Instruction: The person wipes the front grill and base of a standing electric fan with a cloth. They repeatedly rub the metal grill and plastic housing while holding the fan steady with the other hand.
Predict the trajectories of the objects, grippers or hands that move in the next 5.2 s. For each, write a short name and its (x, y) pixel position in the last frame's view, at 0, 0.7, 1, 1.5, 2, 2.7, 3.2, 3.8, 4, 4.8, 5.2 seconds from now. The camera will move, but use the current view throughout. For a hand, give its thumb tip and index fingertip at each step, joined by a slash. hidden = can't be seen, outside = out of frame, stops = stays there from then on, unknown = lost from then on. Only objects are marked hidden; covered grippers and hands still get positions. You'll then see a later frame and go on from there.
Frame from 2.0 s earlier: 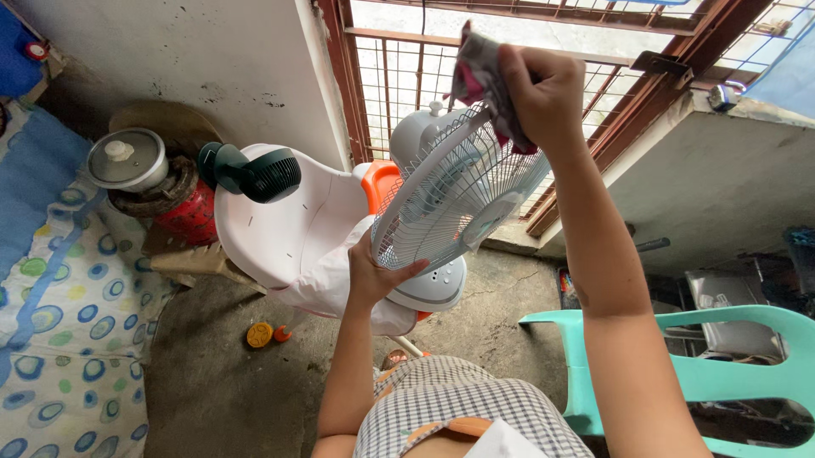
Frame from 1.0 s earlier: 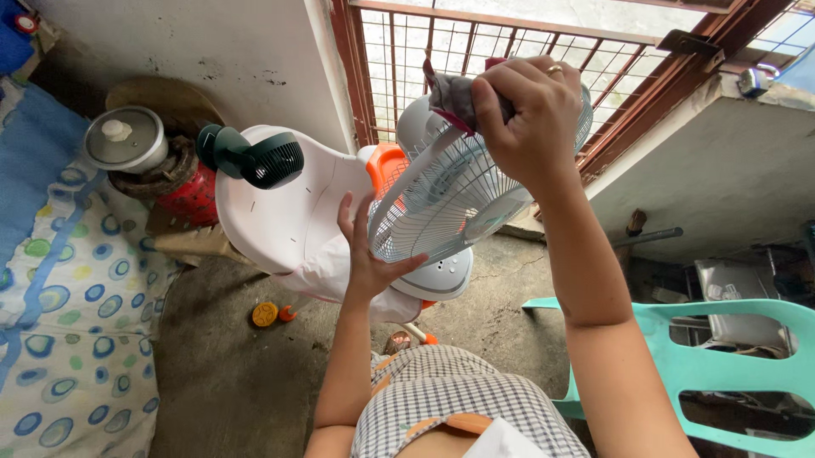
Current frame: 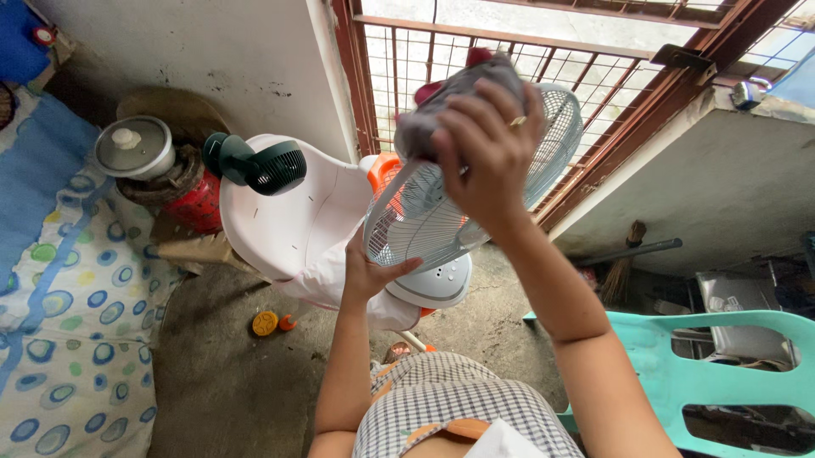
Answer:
gray and magenta cloth: (448, 108) (458, 114) (536, 86) (513, 104) (554, 78) (560, 59) (557, 67) (581, 93) (568, 92) (570, 124) (565, 149)
right hand: (439, 131)/(440, 123) (472, 91)/(473, 105) (564, 56)/(545, 91) (503, 149)/(498, 123) (579, 57)/(551, 78) (595, 61)/(562, 73) (594, 57)/(565, 86) (604, 78)/(573, 81) (596, 80)/(572, 64) (585, 104)/(560, 104) (574, 117)/(547, 132)

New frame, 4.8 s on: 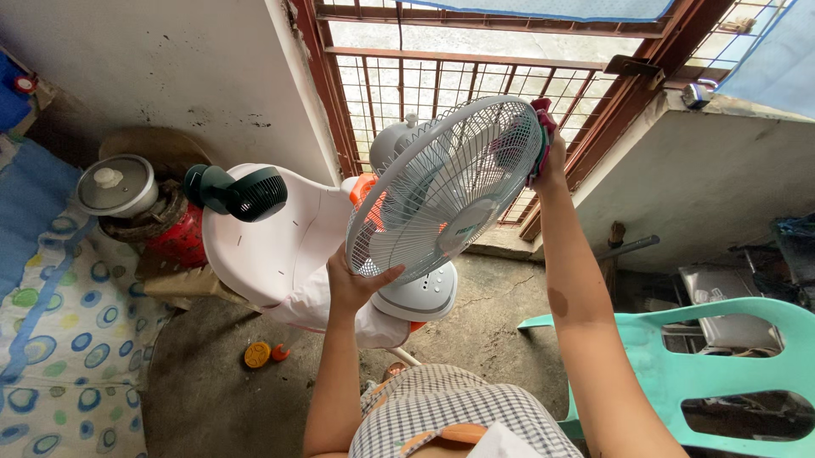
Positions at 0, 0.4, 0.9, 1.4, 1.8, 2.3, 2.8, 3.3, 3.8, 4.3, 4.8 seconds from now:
gray and magenta cloth: (540, 137) (537, 161) (494, 102) (553, 142) (496, 101) (440, 146) (398, 180) (379, 207) (370, 268) (394, 288) (402, 275)
left hand: (401, 266)/(381, 240) (400, 268)/(379, 239) (398, 272)/(379, 239) (401, 272)/(382, 241) (399, 271)/(382, 241) (404, 272)/(383, 241) (405, 278)/(381, 241) (320, 279)/(302, 215) (379, 269)/(348, 220) (389, 271)/(372, 224) (375, 261)/(362, 224)
right hand: (551, 118)/(528, 119) (543, 130)/(519, 146) (481, 79)/(476, 107) (523, 107)/(515, 122) (493, 82)/(479, 100) (394, 142)/(411, 138) (343, 232)/(376, 223) (341, 244)/(354, 236) (358, 286)/(343, 275) (387, 293)/(364, 295) (379, 293)/(368, 282)

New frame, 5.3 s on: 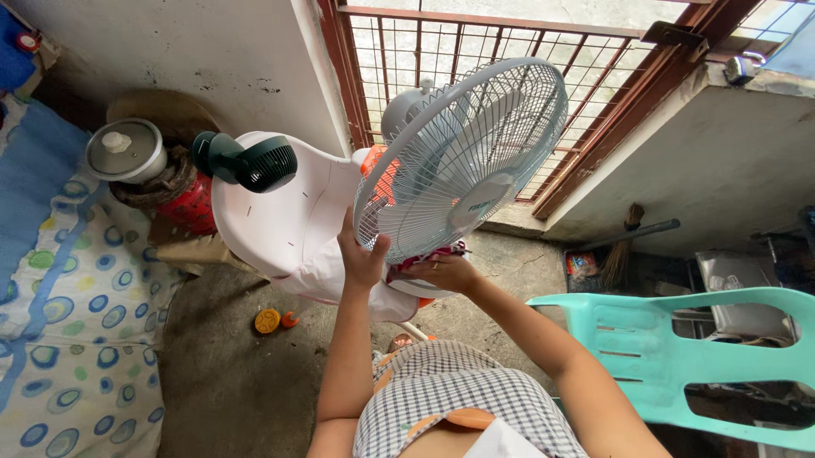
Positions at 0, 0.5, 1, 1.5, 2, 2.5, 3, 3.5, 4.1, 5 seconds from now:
gray and magenta cloth: (430, 258) (457, 256) (455, 251) (496, 223) (462, 245) (468, 255) (454, 260) (452, 258) (467, 244) (494, 222)
left hand: (386, 238)/(373, 198) (389, 239)/(378, 207) (392, 238)/(381, 204) (388, 235)/(380, 209) stops
right hand: (421, 266)/(398, 268) (461, 233)/(441, 227) (463, 210)/(441, 200) (508, 192)/(485, 178) (477, 215)/(448, 205) (497, 240)/(469, 216) (461, 235)/(448, 227) (462, 230)/(445, 222) (490, 216)/(466, 199) (506, 172)/(480, 161)

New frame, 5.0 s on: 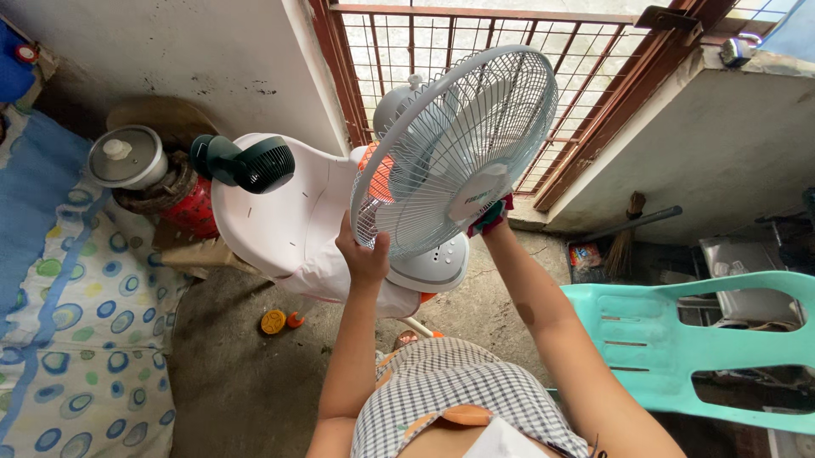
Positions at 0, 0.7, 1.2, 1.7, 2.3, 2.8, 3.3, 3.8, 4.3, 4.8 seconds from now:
gray and magenta cloth: (490, 215) (555, 112) (546, 142) (494, 204) (564, 85) (502, 94) (533, 69) (422, 138) (485, 75) (488, 84)
right hand: (500, 165)/(474, 155) (582, 87)/(549, 81) (568, 121)/(544, 109) (515, 180)/(490, 172) (589, 87)/(557, 86) (475, 146)/(476, 102) (536, 77)/(518, 74) (394, 200)/(384, 158) (485, 75)/(472, 68) (486, 105)/(471, 91)

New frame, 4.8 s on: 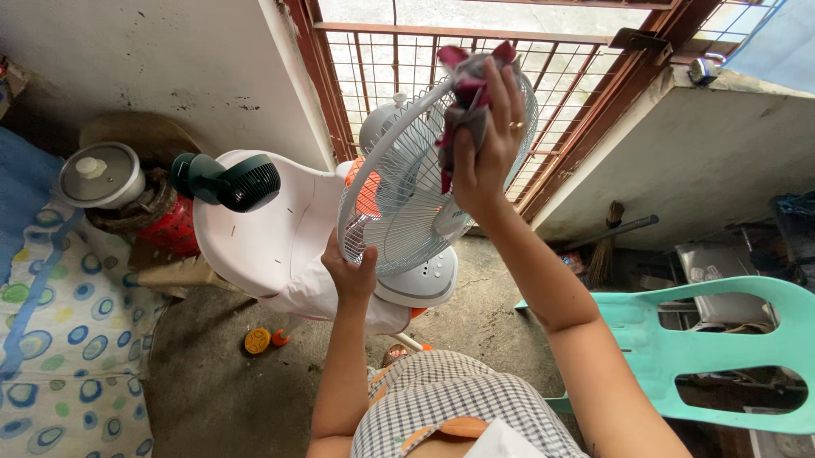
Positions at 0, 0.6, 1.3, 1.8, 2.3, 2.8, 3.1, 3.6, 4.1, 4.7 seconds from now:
gray and magenta cloth: (469, 106) (429, 118) (404, 178) (413, 124) (390, 177) (393, 165) (385, 208) (371, 253) (386, 207) (390, 263)
left hand: (373, 246)/(363, 224) (370, 246)/(361, 222) (367, 244)/(356, 218) (368, 247)/(359, 219) (365, 244)/(349, 212) (366, 247)/(358, 216) (353, 258)/(340, 215) (330, 248)/(353, 226) (333, 240)/(359, 223) (338, 245)/(361, 218)
right hand: (468, 126)/(453, 112) (426, 137)/(415, 103) (374, 221)/(364, 186) (394, 151)/(392, 113) (365, 222)/(351, 186) (366, 204)/(354, 170) (359, 242)/(346, 214) (358, 275)/(337, 264) (367, 247)/(359, 212) (378, 277)/(359, 276)

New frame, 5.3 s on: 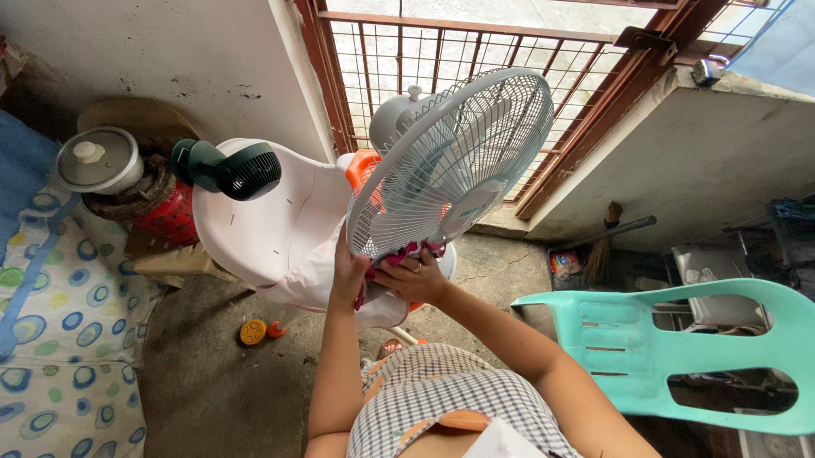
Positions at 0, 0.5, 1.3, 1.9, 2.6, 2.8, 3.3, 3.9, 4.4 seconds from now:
gray and magenta cloth: (397, 266) (417, 250) (425, 254) (425, 260) (430, 267) (440, 266) (450, 255) (451, 248) (537, 163)
left hand: (363, 256)/(363, 210) (369, 253)/(366, 210) (366, 249)/(361, 207) (364, 251)/(362, 209) (363, 253)/(362, 209) (364, 253)/(361, 209) (370, 253)/(365, 210) (381, 254)/(373, 216) (379, 252)/(375, 217)
right hand: (384, 279)/(372, 275) (408, 262)/(401, 254) (418, 266)/(412, 264) (418, 273)/(403, 275) (426, 280)/(406, 273) (437, 272)/(431, 246) (481, 221)/(452, 207) (480, 210)/(459, 198) (574, 160)/(547, 137)

